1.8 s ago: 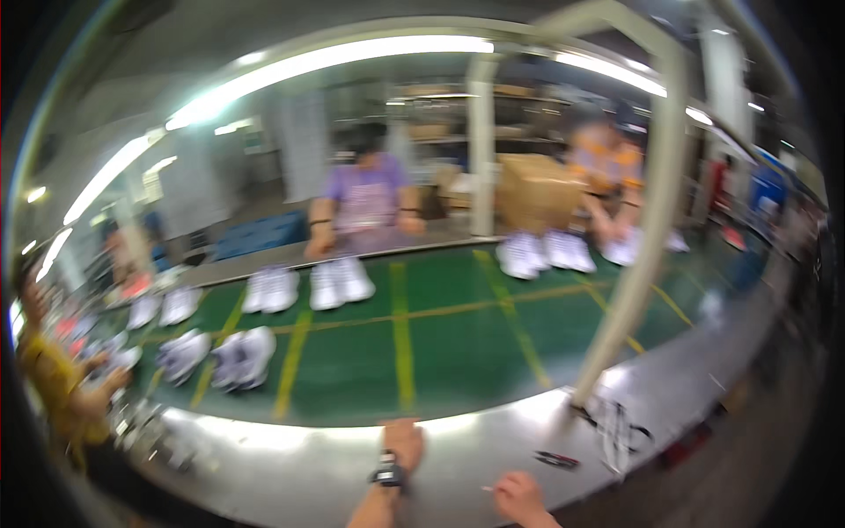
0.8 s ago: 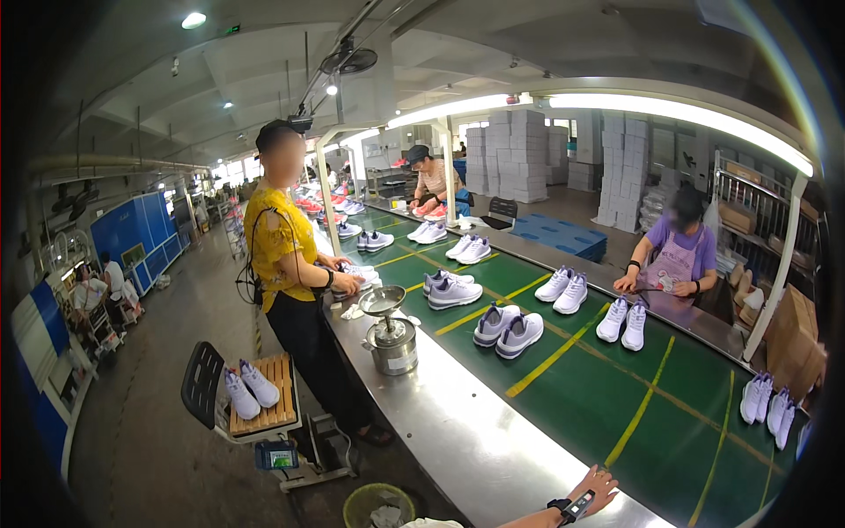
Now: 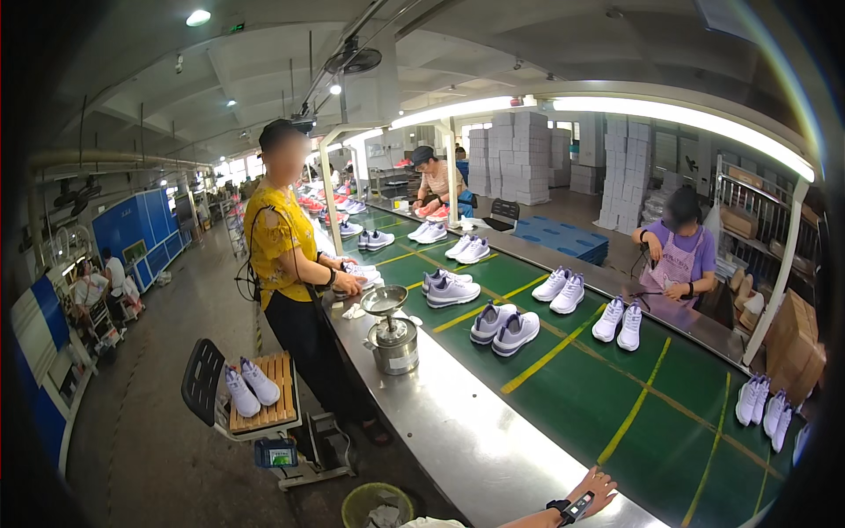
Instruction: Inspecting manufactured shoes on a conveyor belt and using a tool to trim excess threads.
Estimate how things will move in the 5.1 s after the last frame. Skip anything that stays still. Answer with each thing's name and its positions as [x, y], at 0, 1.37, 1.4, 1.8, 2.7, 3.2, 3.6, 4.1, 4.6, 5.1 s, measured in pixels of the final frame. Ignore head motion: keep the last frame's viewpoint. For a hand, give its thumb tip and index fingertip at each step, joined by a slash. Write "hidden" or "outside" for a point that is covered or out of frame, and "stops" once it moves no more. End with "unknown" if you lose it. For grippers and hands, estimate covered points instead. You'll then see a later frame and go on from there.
left hand: [613, 494]/[611, 486] [616, 495]/[615, 488] [616, 495]/[615, 488] [616, 496]/[615, 488] [617, 496]/[616, 488] [621, 499]/[620, 489] [625, 501]/[625, 493] [630, 503]/[629, 495] [619, 502]/[623, 495] [620, 505]/[622, 496]

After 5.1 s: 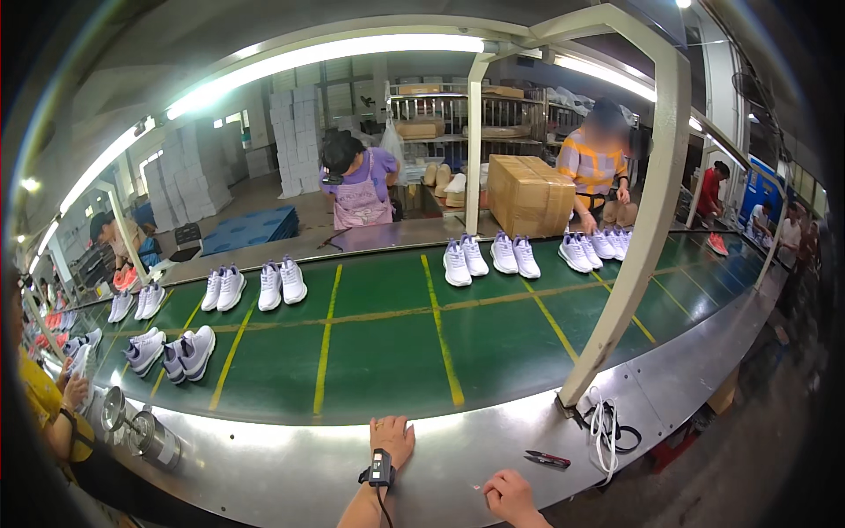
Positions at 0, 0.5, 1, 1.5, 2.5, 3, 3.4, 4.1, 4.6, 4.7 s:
left hand: [410, 428]/[405, 420] [412, 424]/[399, 405] [419, 424]/[411, 415] [421, 419]/[416, 414] [424, 420]/[419, 414] [427, 420]/[423, 417] [428, 419]/[424, 414] [431, 424]/[427, 419] stops
right hand: [493, 488]/[488, 491] [496, 485]/[493, 482] [505, 482]/[499, 480] [510, 480]/[504, 478] [515, 479]/[508, 478] [518, 481]/[511, 480] [521, 481]/[513, 480] [521, 484]/[514, 483] [518, 488]/[514, 492] [518, 488]/[515, 491]

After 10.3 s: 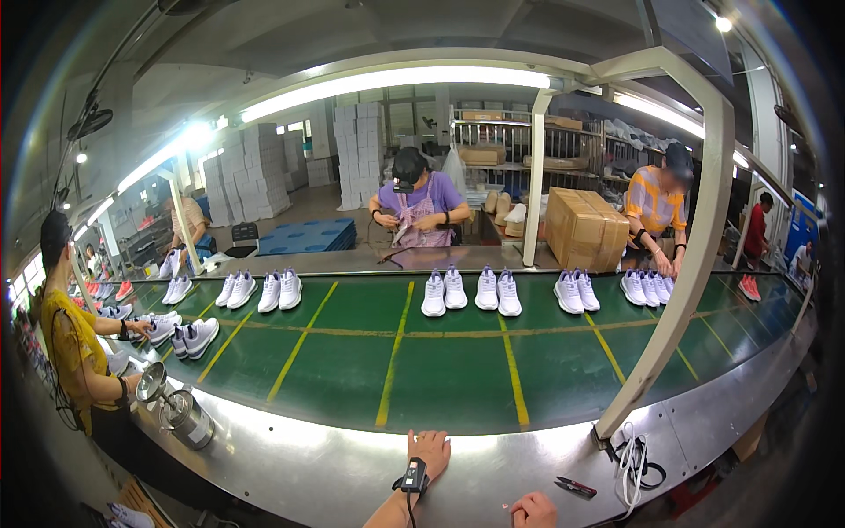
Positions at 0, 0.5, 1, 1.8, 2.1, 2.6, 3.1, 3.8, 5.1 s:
pair of white and lavender sneakers: [444, 292] [444, 292] [444, 292] [444, 292] [444, 292] [436, 293] [426, 348] [495, 463] [507, 474]
pair of white and lavender sneakers: [498, 292] [498, 292] [498, 292] [498, 292] [498, 292] [485, 292] [503, 330] [516, 334] [516, 334]
left hand: [447, 442]/[444, 434] [447, 441]/[445, 434] [446, 443]/[444, 435] [413, 379]/[410, 368] [407, 338]/[404, 316] [453, 296]/[436, 280] [435, 373]/[439, 357] [469, 494]/[485, 492] [486, 492]/[468, 455]
right hand: [519, 509]/[515, 508] [518, 509]/[515, 508] [518, 511]/[515, 510] [512, 372]/[510, 367] [503, 328]/[505, 314] [476, 296]/[489, 283] [495, 348]/[495, 331] [485, 439]/[481, 431] [518, 493]/[531, 464]

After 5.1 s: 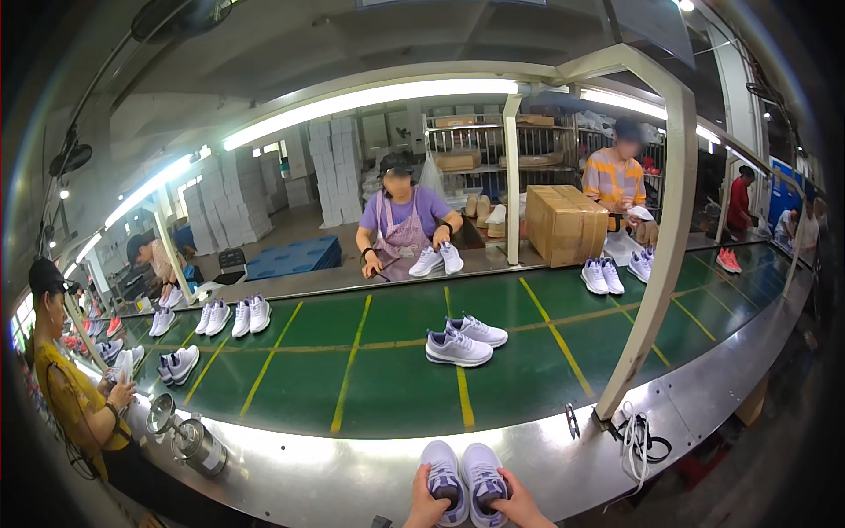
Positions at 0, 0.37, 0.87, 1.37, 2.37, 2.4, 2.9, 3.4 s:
pair of white and lavender sneakers: [463, 483] [465, 483] [469, 479] [473, 477] [483, 474] [482, 473] [489, 472] [492, 471]
left hand: [447, 501]/[427, 464] [450, 501]/[429, 463] [454, 498]/[432, 462] [454, 495]/[435, 462] [467, 490]/[447, 459] [467, 491]/[448, 459] [471, 490]/[451, 458] [475, 487]/[456, 456]
right hand: [483, 502]/[498, 471] [484, 499]/[497, 465] [484, 497]/[478, 473] [489, 493]/[482, 469] unknown

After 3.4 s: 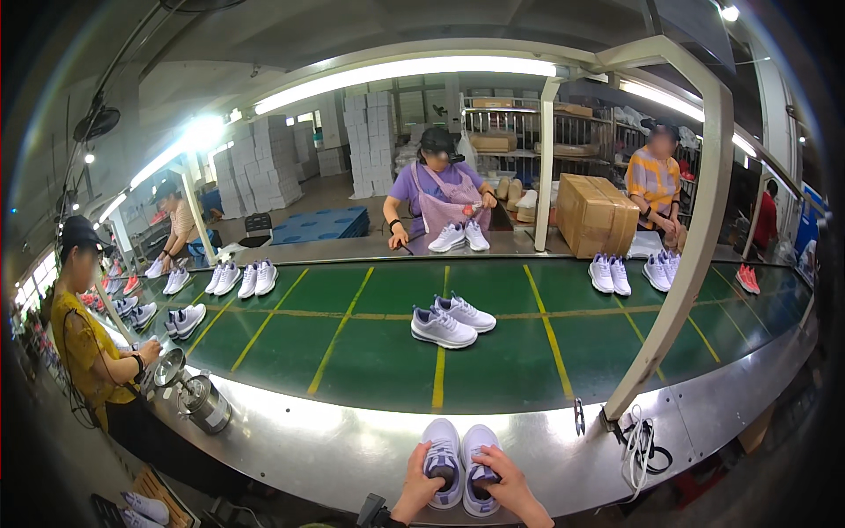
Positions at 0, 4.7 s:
pair of white and lavender sneakers: [462, 466] [530, 448]
left hand: [441, 480]/[428, 444] [506, 474]/[490, 450]

